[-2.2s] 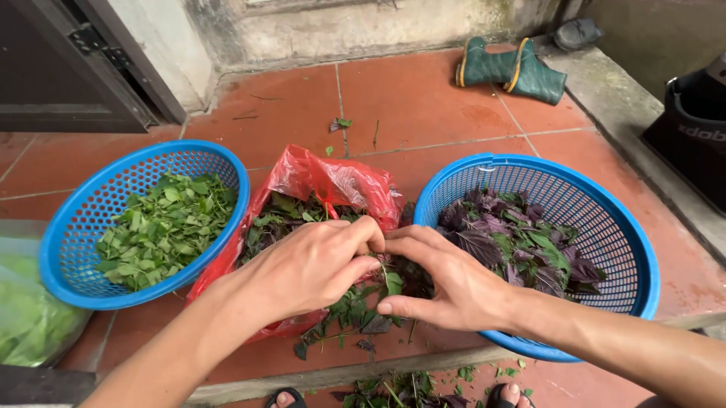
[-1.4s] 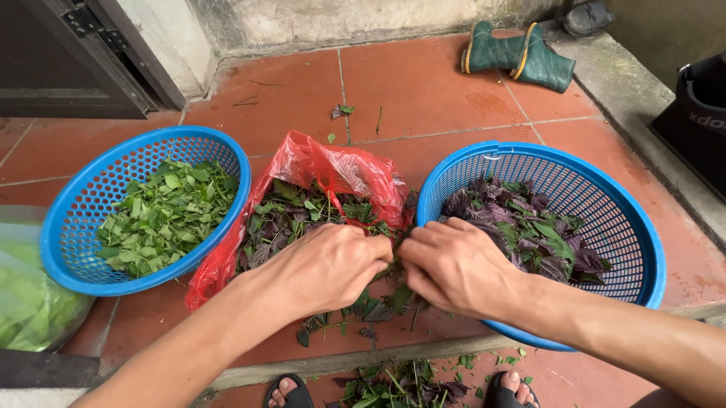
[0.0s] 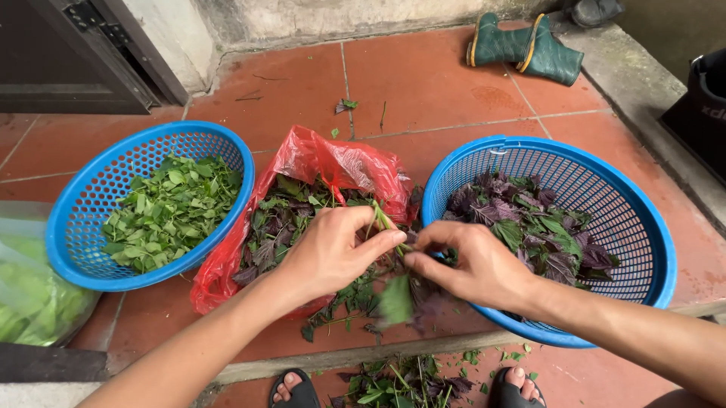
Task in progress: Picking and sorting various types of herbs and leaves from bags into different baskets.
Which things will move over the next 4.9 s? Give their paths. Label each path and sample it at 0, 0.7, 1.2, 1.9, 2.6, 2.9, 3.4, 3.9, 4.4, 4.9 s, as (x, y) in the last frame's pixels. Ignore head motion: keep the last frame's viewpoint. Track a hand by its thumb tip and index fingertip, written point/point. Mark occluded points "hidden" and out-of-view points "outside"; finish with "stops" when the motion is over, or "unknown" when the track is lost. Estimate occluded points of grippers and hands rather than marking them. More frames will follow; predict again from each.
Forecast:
thick-stemmed purple perilla sprig: (402, 258) (407, 255) (389, 240) (398, 237) (404, 243) (403, 236) (400, 248) (420, 232) hidden hidden
left hand: (388, 233)/(384, 240) (390, 223)/(386, 233) (378, 212)/(365, 229) (382, 194)/(373, 220) (391, 212)/(378, 230) (393, 222)/(377, 231) (400, 223)/(379, 230) (414, 235)/(408, 242) (404, 395)/(396, 339) (277, 241)/(274, 244)
right hand: (417, 264)/(417, 259) (441, 231)/(438, 241) (447, 236)/(434, 230) (443, 237)/(441, 242) (413, 241)/(412, 236) (425, 235)/(427, 233) (420, 265)/(413, 245) (443, 232)/(437, 236) (484, 233)/(490, 183) (462, 248)/(460, 218)

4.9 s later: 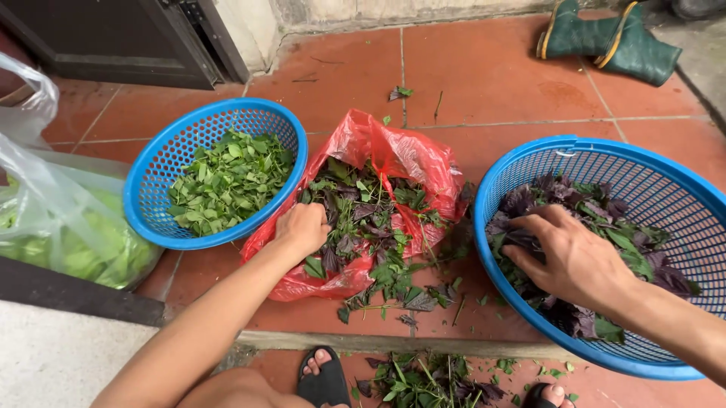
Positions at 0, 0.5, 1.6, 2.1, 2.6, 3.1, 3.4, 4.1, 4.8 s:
green and purple leafy sprig: hidden hidden hidden (434, 286) (470, 241) hidden hidden hidden hidden
small dark perilla sprig: hidden hidden hidden hidden hidden hidden hidden (371, 178) (433, 239)
left hand: (323, 228)/(320, 230) (358, 202)/(351, 187) (356, 232)/(360, 199) (453, 282)/(446, 231) (456, 241)/(485, 221) (460, 189)/(448, 184) (352, 234)/(344, 227) (361, 192)/(358, 191) (429, 253)/(432, 258)
right hand: (514, 256)/(514, 225) (505, 256)/(506, 236) (504, 265)/(498, 253) (466, 262)/(454, 244) (468, 253)/(476, 276) (499, 402)/(487, 385) (497, 384)/(476, 364) (489, 382)/(473, 358) (457, 259)/(452, 235)

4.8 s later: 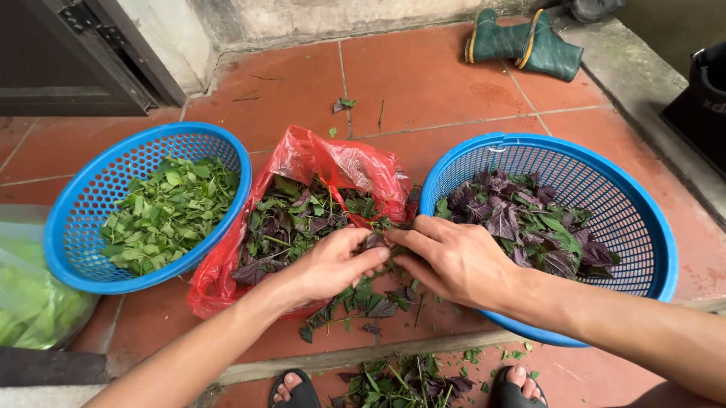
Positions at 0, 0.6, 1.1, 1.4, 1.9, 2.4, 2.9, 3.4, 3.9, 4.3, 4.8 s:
small dark perilla sprig: (379, 240) (397, 258) (405, 270) hidden hidden hidden hidden hidden hidden hidden hidden
sprig with a broad green leaf: hidden hidden hidden hidden hidden (319, 236) (327, 204) (330, 200) (335, 186) hidden hidden
sprig with a broad purple leaf: hidden hidden hidden hidden hidden hidden hidden hidden hidden (264, 168) (246, 178)
left hand: (377, 254)/(383, 258) (390, 266)/(392, 270) (399, 294)/(396, 293) (388, 363)/(395, 334) (288, 239)/(280, 251) (276, 219)/(268, 220) (262, 222)/(267, 233) (299, 221)/(297, 223) (306, 204)/(314, 198) (267, 200)/(251, 173) (269, 210)/(239, 188)
right hand: (400, 257)/(394, 234) (452, 222)/(443, 222) (412, 282)/(417, 294) (486, 220)/(496, 172) (439, 264)/(436, 246) (444, 268)/(439, 258) (437, 284)/(429, 272) (436, 315)/(427, 306) (422, 338)/(407, 319) (430, 326)/(417, 316) (418, 318)/(422, 316)

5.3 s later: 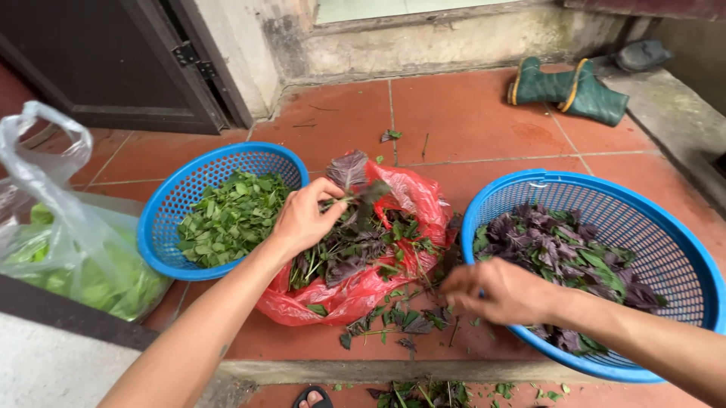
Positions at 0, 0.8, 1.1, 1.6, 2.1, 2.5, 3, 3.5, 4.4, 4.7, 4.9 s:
sprig with a broad purple leaf: (354, 190) (435, 277) (448, 286) hidden hidden hidden hidden hidden hidden hidden hidden
green-stemmed sprig with small leaves: hidden hidden hidden hidden (325, 223) (386, 183) (449, 231) (433, 231) hidden hidden hidden
left hand: (341, 208)/(341, 197) (415, 271)/(420, 272) (420, 278)/(420, 278) (424, 360)/(417, 342) (304, 237)/(306, 244) (364, 212)/(365, 214) (419, 247)/(423, 251) (398, 248)/(405, 260) (339, 266)/(330, 279) (319, 269)/(303, 271) (310, 252)/(305, 257)
right hand: (455, 302)/(448, 299) (452, 267)/(457, 257) (491, 222)/(493, 228) (517, 270)/(526, 244) (496, 270)/(502, 255) (484, 259)/(479, 249) (478, 253)/(466, 247) (514, 225)/(497, 229) (503, 252)/(503, 243) (499, 255)/(497, 249) (493, 257)/(492, 253)

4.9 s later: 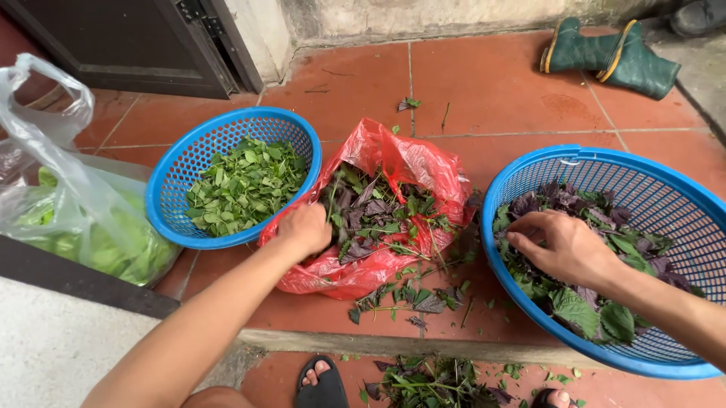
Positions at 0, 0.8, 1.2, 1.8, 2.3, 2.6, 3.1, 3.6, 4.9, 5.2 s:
branching perilla sprig: (332, 204) (391, 149) (456, 212) (464, 253) (469, 259) (469, 262) (466, 271) (467, 265) (482, 253) (476, 250)
left hand: (320, 226)/(316, 231) (361, 187)/(363, 188) (409, 225)/(415, 227) (412, 242)/(432, 229) (423, 249)/(443, 243) (421, 255)/(433, 243) (433, 258)/(438, 267) (432, 251)/(436, 265) (444, 244)/(449, 254) (431, 245)/(433, 251)
right hand: (517, 239)/(516, 234) (514, 245)/(509, 239) (519, 221)/(510, 214) (508, 230)/(506, 223) (499, 212)/(498, 237) (497, 213)/(496, 239) (493, 227)/(478, 212) (491, 274)/(493, 222) (514, 248)/(499, 189) (537, 233)/(537, 215)

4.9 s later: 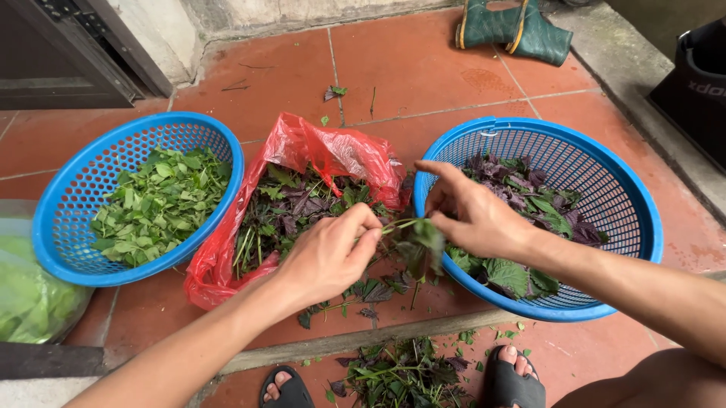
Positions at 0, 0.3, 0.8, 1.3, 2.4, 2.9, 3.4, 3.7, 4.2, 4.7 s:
branching perilla sprig: (408, 233) (401, 232) (400, 227) (385, 221) hidden hidden hidden hidden hidden hidden
thin sprig with dark leaves: hidden hidden hidden hidden hidden (258, 209) (310, 146) (367, 171) (402, 325) hidden
left hand: (369, 232)/(377, 241) (357, 236)/(361, 241) (365, 237)/(374, 237) (348, 232)/(357, 230) (352, 346)/(325, 350) (257, 223)/(250, 238) (289, 181)/(302, 189) (336, 202)/(349, 216) (364, 335)/(356, 348) (250, 255)/(235, 258)
right hand: (437, 223)/(417, 168) (457, 205)/(456, 187) (428, 227)/(431, 222) (453, 194)/(455, 195) (472, 215)/(474, 178) (442, 207)/(446, 200) (437, 209)/(434, 204) (441, 192)/(435, 183) (447, 196)/(439, 187) (436, 208)/(431, 204)

